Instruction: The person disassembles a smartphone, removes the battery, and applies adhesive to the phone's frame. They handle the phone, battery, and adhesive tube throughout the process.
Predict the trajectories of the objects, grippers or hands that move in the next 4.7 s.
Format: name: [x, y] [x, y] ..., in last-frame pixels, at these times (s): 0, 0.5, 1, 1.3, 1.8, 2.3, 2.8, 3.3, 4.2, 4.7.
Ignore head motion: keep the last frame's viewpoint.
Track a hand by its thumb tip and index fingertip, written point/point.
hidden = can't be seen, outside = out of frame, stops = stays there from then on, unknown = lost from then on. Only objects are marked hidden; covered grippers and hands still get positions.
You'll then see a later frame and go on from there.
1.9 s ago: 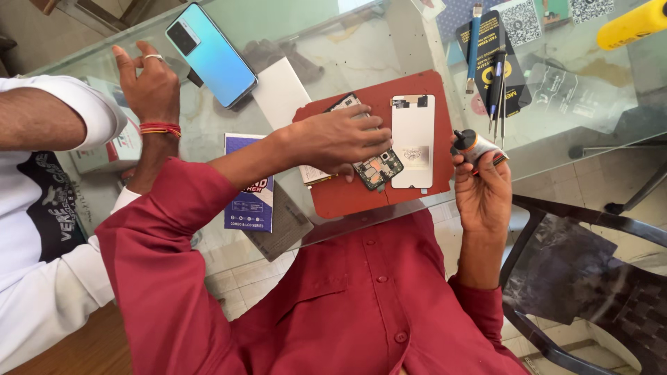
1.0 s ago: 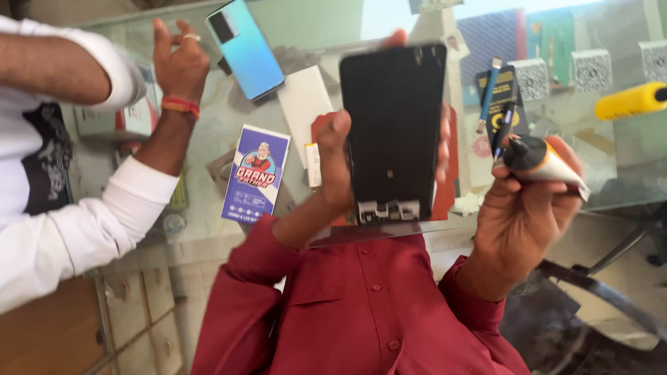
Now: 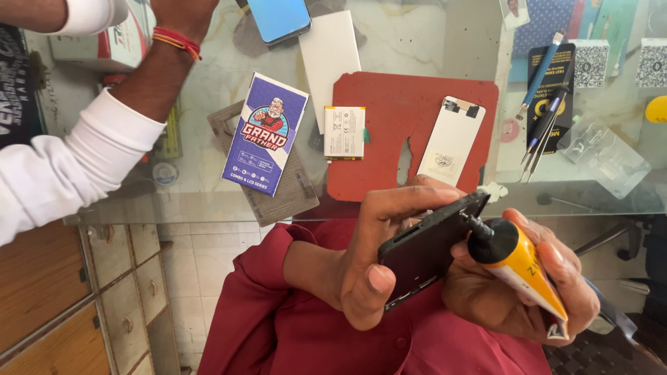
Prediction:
black smartphone frame: [429, 248] [431, 247] [433, 242] [434, 240] [436, 239] [437, 238] [434, 237] [432, 238] [429, 239] [425, 232]
yellow adhesive tube: [517, 267] [524, 270] [529, 265] [529, 262] [531, 260] [532, 258] [532, 256] [534, 255] [536, 254] [531, 242]
left hand: [378, 271]/[432, 197] [382, 275]/[439, 198] [384, 273]/[440, 198] [386, 273]/[442, 198] [392, 270]/[443, 195] [394, 269]/[445, 194] [388, 270]/[439, 195] [386, 272]/[437, 195] [383, 277]/[435, 197] [381, 269]/[428, 190]
right hand: [470, 231]/[558, 262] [484, 229]/[562, 268] [480, 221]/[572, 260] [477, 221]/[571, 258] [486, 218]/[575, 254] [482, 225]/[575, 250] [512, 223]/[580, 246] [544, 242]/[583, 247] [535, 225]/[574, 242] [553, 232]/[571, 229]

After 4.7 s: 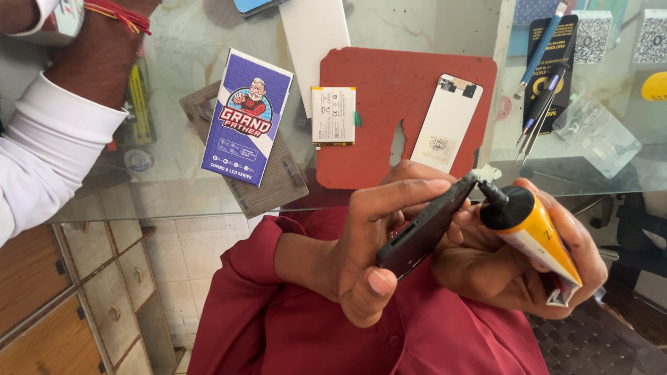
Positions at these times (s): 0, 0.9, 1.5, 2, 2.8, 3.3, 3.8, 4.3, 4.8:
black smartphone frame: [425, 229] [389, 176] [373, 161] [372, 156] [370, 157] stops
yellow adhesive tube: [529, 231] [447, 173] [423, 165] [420, 169] [418, 187] [414, 196] [422, 208] [414, 200] [413, 203]
left hand: [380, 271]/[426, 182] [367, 176]/[385, 136] [354, 154]/[371, 127] [355, 156]/[369, 125] [352, 159]/[365, 126] [354, 160]/[361, 125] [367, 167]/[360, 127] stops
right hand: [553, 223]/[569, 218] [469, 180]/[473, 159] [437, 167]/[442, 152] [432, 170]/[440, 159] [431, 191]/[439, 172] [433, 204]/[436, 184] [436, 213]/[441, 193] [428, 202]/[436, 193] [429, 204]/[433, 193]

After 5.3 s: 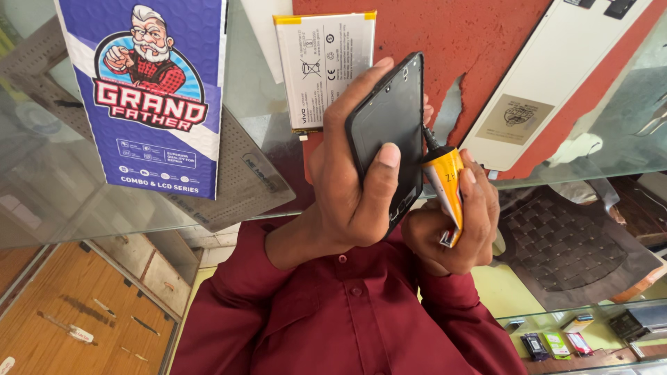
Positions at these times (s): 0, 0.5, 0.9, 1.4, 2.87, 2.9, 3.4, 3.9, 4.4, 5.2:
black smartphone frame: [389, 141] [388, 140] [387, 138] [386, 136] [385, 130] [386, 130] [388, 130] [388, 129] [345, 110] [321, 91]
yellow adhesive tube: [445, 185] [442, 191] [439, 196] [437, 199] [433, 212] [433, 212] [433, 216] [434, 219] [486, 209] [450, 125]
left hand: [384, 143]/[373, 72] [381, 142]/[368, 72] [379, 141]/[366, 68] [379, 137]/[368, 64] [377, 129]/[367, 62] [377, 129]/[367, 62] [377, 128]/[369, 59] [379, 126]/[372, 59] [336, 122]/[301, 53] [350, 97]/[249, 89]
right hand: [465, 188]/[478, 176] [459, 193]/[473, 182] [459, 199]/[471, 187] [454, 204]/[467, 192] [450, 225]/[460, 206] [451, 225]/[460, 206] [451, 229]/[462, 209] [449, 233]/[459, 211] [500, 216]/[510, 192] [472, 138]/[471, 107]

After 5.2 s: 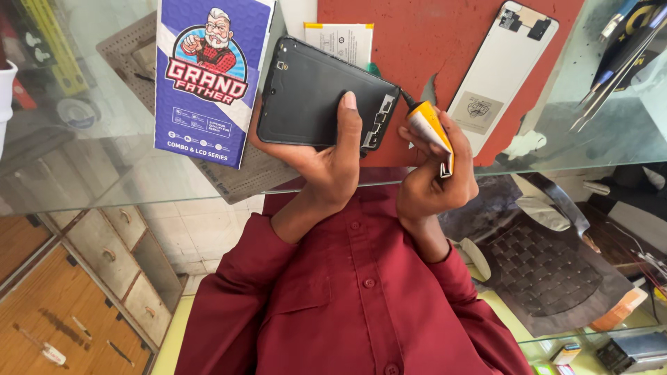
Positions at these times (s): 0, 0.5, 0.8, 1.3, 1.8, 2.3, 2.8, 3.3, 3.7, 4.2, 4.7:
black smartphone frame: [325, 96] [326, 101] [326, 101] [336, 136] [339, 150] [339, 149] [338, 147] [339, 146] [339, 145] [341, 144] [352, 110]
yellow adhesive tube: [429, 130] [429, 130] [429, 131] [424, 135] [418, 145] [415, 152] [416, 160] [416, 169] [415, 173] [421, 176] [464, 158]
left hand: [348, 104]/[267, 91] [350, 107]/[273, 97] [350, 109]/[273, 99] [350, 140]/[318, 122] [357, 154]/[314, 135] [353, 151]/[329, 134] [352, 152]/[335, 134] [352, 148]/[335, 133] [354, 149]/[333, 132] [356, 148]/[332, 133] [346, 144]/[338, 78]
right hand: [448, 141]/[445, 114] [446, 142]/[445, 113] [448, 142]/[445, 114] [438, 154]/[443, 118] [428, 167]/[440, 129] [427, 175]/[437, 138] [428, 183]/[436, 145] [427, 190]/[437, 154] [428, 195]/[435, 159] [436, 198]/[438, 160] [475, 154]/[460, 143]

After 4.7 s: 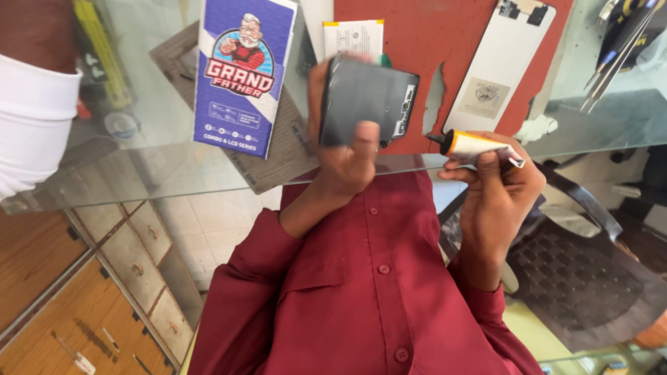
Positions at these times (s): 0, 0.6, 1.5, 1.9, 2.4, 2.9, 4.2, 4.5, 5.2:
black smartphone frame: [367, 103] [422, 86] [490, 119] [485, 115] [482, 115] [479, 113] [475, 112] [470, 110] [456, 106]
yellow adhesive tube: [477, 149] [497, 143] [529, 170] [530, 164] [522, 169] [530, 164] [504, 174] [497, 176] [488, 182]
left hand: [362, 133]/[353, 76] [337, 41]/[443, 43] [433, 112]/[499, 87] [430, 113]/[493, 84] [427, 114]/[489, 86] [428, 115]/[487, 84] [415, 103]/[482, 84] [410, 101]/[479, 80] [383, 94]/[465, 72]
right hand: [488, 144]/[473, 135] [517, 148]/[503, 122] [576, 177]/[567, 147] [574, 172]/[573, 146] [553, 161]/[559, 150] [568, 173]/[584, 155] [530, 166]/[556, 161] [526, 169]/[557, 172] [517, 167]/[532, 172]

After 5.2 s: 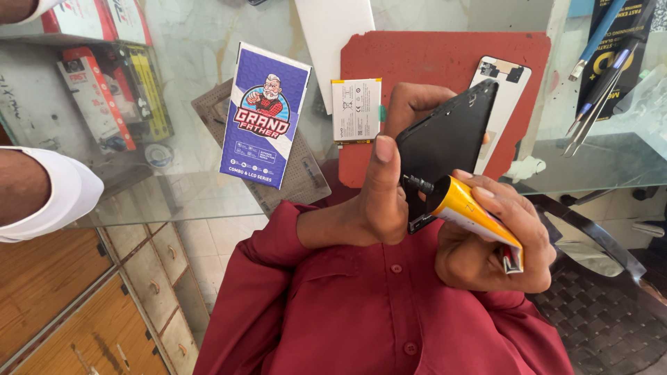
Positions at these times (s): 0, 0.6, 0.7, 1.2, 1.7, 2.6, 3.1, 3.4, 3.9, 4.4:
black smartphone frame: [441, 149] [435, 137] [432, 136] [422, 133] [408, 125] [402, 128] [400, 127] [395, 128] [389, 125] [380, 124]
yellow adhesive tube: [474, 216] [471, 218] [471, 219] [464, 224] [453, 228] [452, 227] [451, 228] stops
left hand: [376, 139]/[451, 120] [363, 137]/[440, 105] [360, 138]/[437, 102] [342, 137]/[420, 101] [320, 130]/[405, 92] [311, 138]/[395, 99] [309, 139]/[394, 100] [303, 135]/[388, 100] [291, 137]/[380, 92] [278, 136]/[370, 85]
right hand: [500, 203]/[513, 208] [487, 209]/[514, 219] [490, 206]/[505, 210] [483, 214]/[482, 197] [472, 211]/[469, 201] [473, 213]/[467, 200] [465, 206]/[465, 199] [464, 203]/[464, 203] [469, 217]/[463, 207] [472, 218]/[461, 207]

